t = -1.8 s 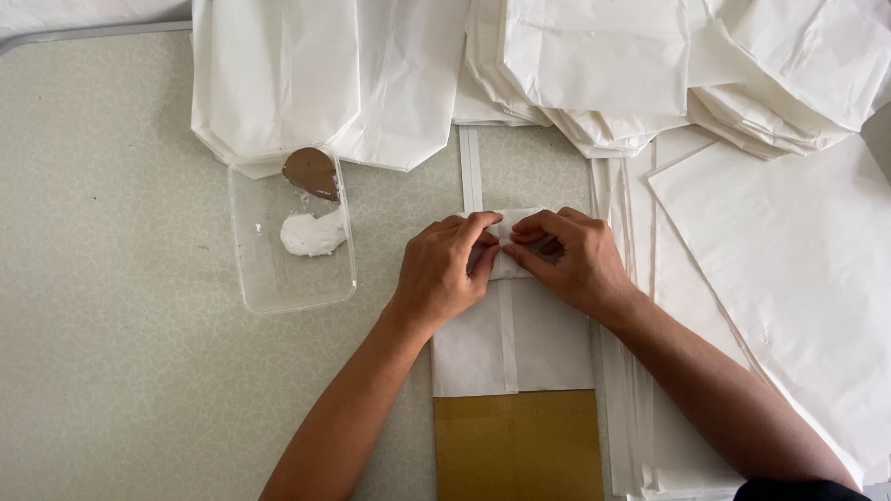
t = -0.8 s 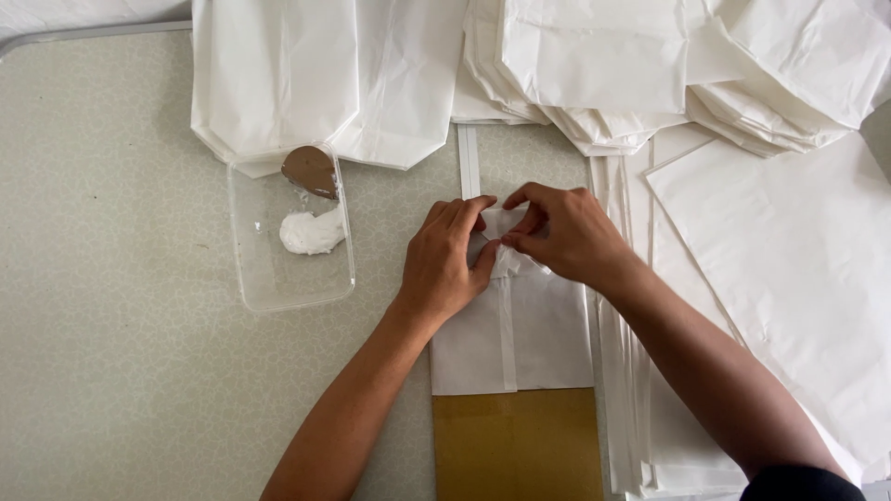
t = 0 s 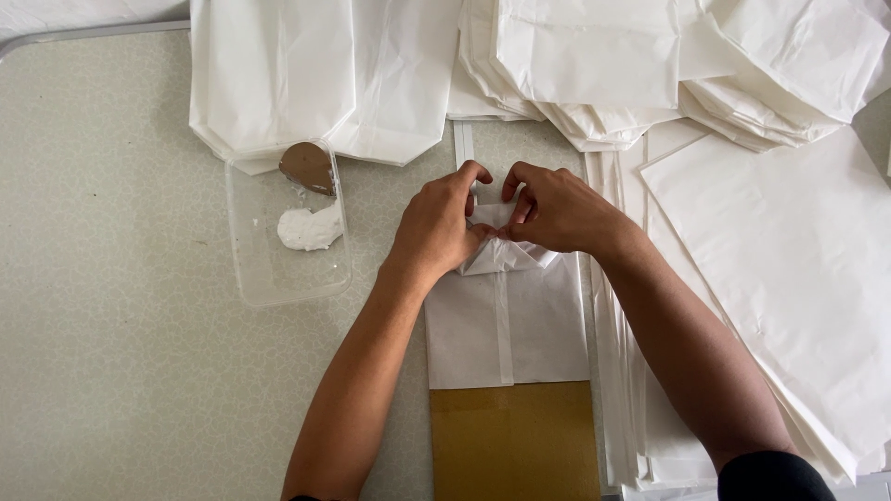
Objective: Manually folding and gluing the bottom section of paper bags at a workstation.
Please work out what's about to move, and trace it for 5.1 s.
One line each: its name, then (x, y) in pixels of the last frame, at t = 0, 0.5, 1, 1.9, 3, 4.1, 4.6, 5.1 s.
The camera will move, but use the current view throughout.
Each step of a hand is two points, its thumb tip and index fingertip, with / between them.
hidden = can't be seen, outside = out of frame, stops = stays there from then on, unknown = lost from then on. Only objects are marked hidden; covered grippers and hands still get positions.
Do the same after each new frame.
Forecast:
left hand: (486, 237)/(488, 184) (479, 215)/(470, 183) (476, 214)/(469, 196) (471, 187)/(476, 194) (470, 171)/(464, 205) (481, 225)/(480, 190) (486, 244)/(492, 190) (476, 229)/(490, 180)
right hand: (510, 237)/(506, 208) (515, 235)/(506, 207) (511, 227)/(497, 209) (514, 208)/(515, 208) (512, 225)/(525, 222) (499, 241)/(522, 206) stops

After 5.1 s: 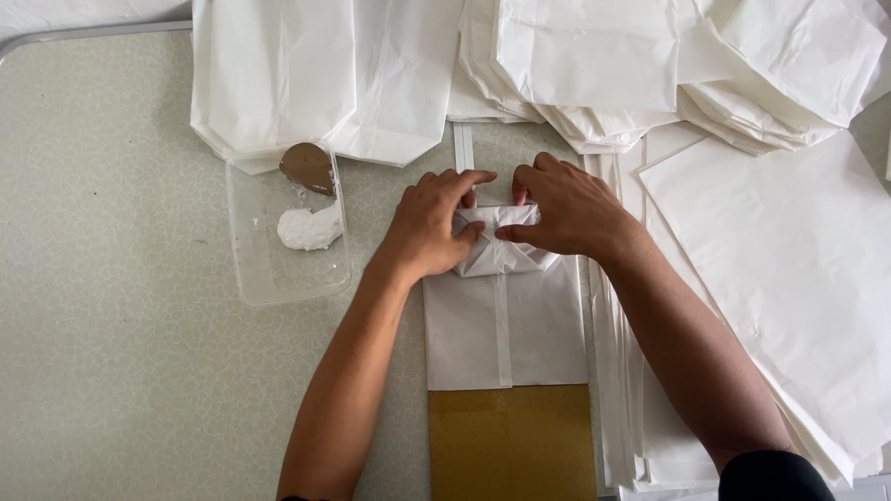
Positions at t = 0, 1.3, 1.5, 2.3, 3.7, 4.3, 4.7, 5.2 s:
left hand: (476, 230)/(490, 181) (475, 209)/(471, 205) (479, 219)/(478, 199) (484, 219)/(488, 222) (495, 268)/(477, 203) (485, 271)/(471, 200) (484, 268)/(470, 202) (497, 249)/(480, 225)
right hand: (498, 238)/(522, 206) (493, 242)/(492, 210) (495, 246)/(493, 211) (498, 214)/(508, 233) (500, 275)/(494, 185) (532, 285)/(501, 195) (532, 282)/(503, 197) (504, 249)/(496, 202)

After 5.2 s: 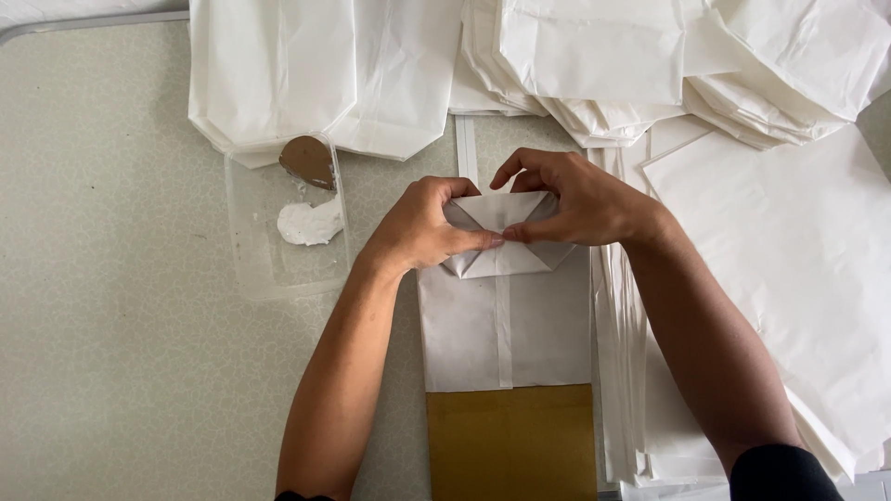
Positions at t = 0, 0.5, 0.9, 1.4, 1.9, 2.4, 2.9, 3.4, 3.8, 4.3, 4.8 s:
white paper bag with brown cardboard insert: (507, 351) (509, 355) (509, 357) (510, 357) (496, 309) (516, 187) (479, 312) (522, 352) (522, 352) (523, 347) (506, 331)
left hand: (498, 245)/(482, 220) (500, 243)/(496, 210) (502, 236)/(502, 204) (491, 242)/(505, 206) (447, 181)/(442, 159) (364, 148)/(352, 130) (388, 166)/(378, 160) (498, 236)/(500, 214) (500, 238)/(504, 212) (444, 140)/(472, 161) (473, 206)/(478, 176)
right hand: (506, 244)/(498, 196) (509, 241)/(499, 192) (511, 234)/(493, 189) (514, 235)/(492, 185) (540, 196)/(537, 151) (604, 159)/(615, 146) (601, 308)/(553, 175) (503, 225)/(522, 200) (504, 231)/(514, 206) (507, 226)/(508, 207) (526, 290)/(492, 210)

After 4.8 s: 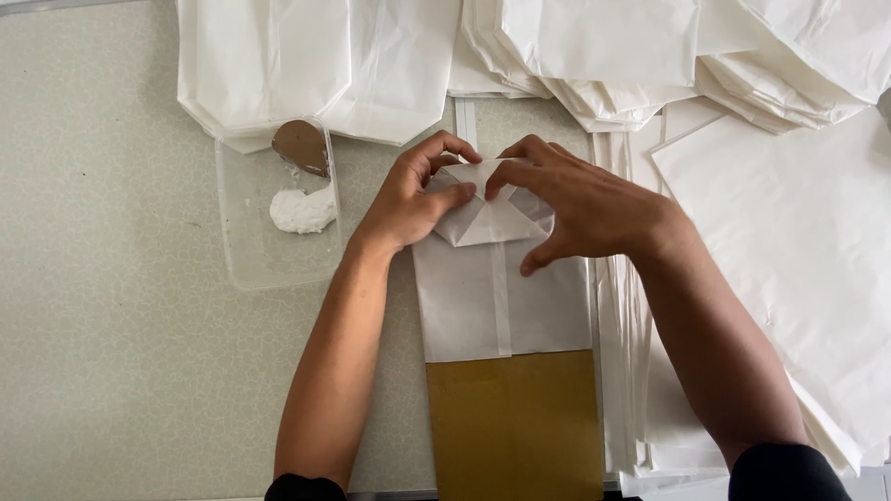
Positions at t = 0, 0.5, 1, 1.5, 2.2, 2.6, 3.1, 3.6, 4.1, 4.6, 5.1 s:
white paper bag with brown cardboard insert: (507, 321) (511, 327) (503, 332) (514, 341) (509, 330) (519, 340) (520, 342) (520, 343) (517, 338) stops
left hand: (473, 192)/(479, 161) (496, 222)/(492, 185) (486, 192)/(479, 170) (483, 188)/(483, 191) (482, 191)/(469, 205) (506, 202)/(482, 220) (503, 208)/(481, 223) (503, 209)/(483, 227) (496, 204)/(478, 218) (483, 179)/(464, 213) (495, 197)/(500, 179)
right hand: (527, 280)/(493, 198) (516, 190)/(499, 186) (514, 179)/(524, 183) (507, 181)/(516, 193) (509, 200)/(511, 182) (504, 203)/(510, 186) (505, 195)/(509, 202) (510, 175)/(511, 185) (525, 145)/(534, 155) (521, 162)/(518, 187) (525, 161)/(527, 192)

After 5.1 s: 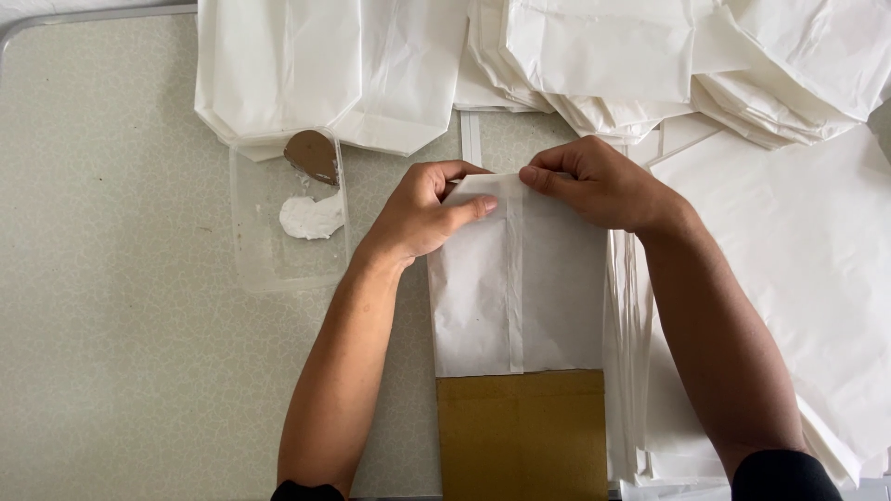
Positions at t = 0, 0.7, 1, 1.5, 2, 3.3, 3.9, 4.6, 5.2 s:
left hand: (499, 206)/(503, 189) (448, 205)/(480, 176) (479, 216)/(492, 182) (492, 218)/(481, 160) (493, 229)/(490, 171) (497, 225)/(489, 167) (492, 222)/(487, 169) (502, 218)/(494, 166) (504, 220)/(496, 167)
right hand: (527, 172)/(530, 202) (541, 162)/(546, 179) (518, 174)/(524, 195) (509, 193)/(512, 203) (526, 181)/(528, 204) (508, 202)/(513, 207) (549, 120)/(524, 162) (506, 184)/(506, 196) (518, 194)/(516, 195)

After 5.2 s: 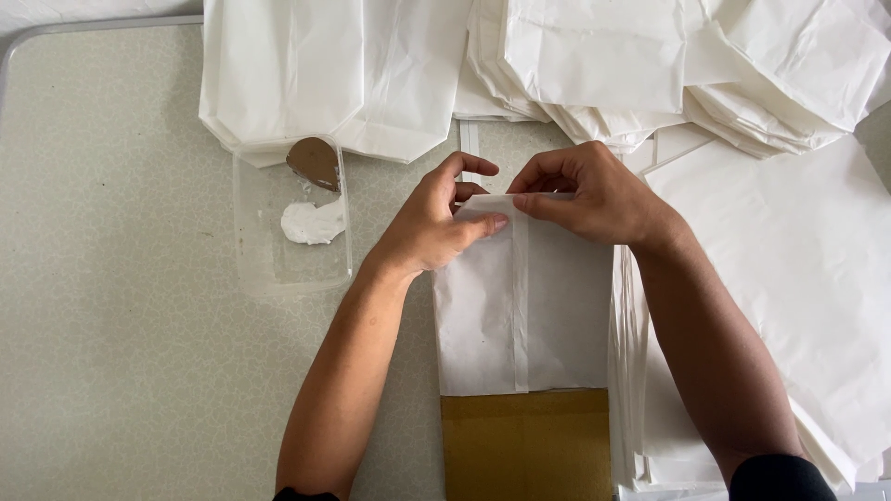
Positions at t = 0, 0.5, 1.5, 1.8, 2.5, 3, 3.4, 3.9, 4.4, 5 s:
white paper bag with brown cardboard insert: (522, 356) (523, 357) (524, 357) (522, 356) (522, 356) (519, 365) (512, 340) (453, 190) (496, 306) (526, 338)
left hand: (502, 225)/(495, 175) (504, 225)/(496, 175) (501, 227)/(496, 176) (501, 227)/(495, 175) (502, 228)/(496, 175) (503, 230)/(507, 192) (472, 196)/(472, 206) (248, 106)/(260, 126) (424, 165)/(404, 197) (468, 164)/(462, 181)
right hand: (516, 200)/(514, 201) (527, 200)/(514, 194) (512, 199)/(525, 215) (515, 211)/(521, 215) (526, 186)/(533, 213) (523, 197)/(542, 203) (520, 212)/(524, 189) (562, 229)/(572, 176) (574, 211)/(555, 104) (556, 164)/(551, 163)

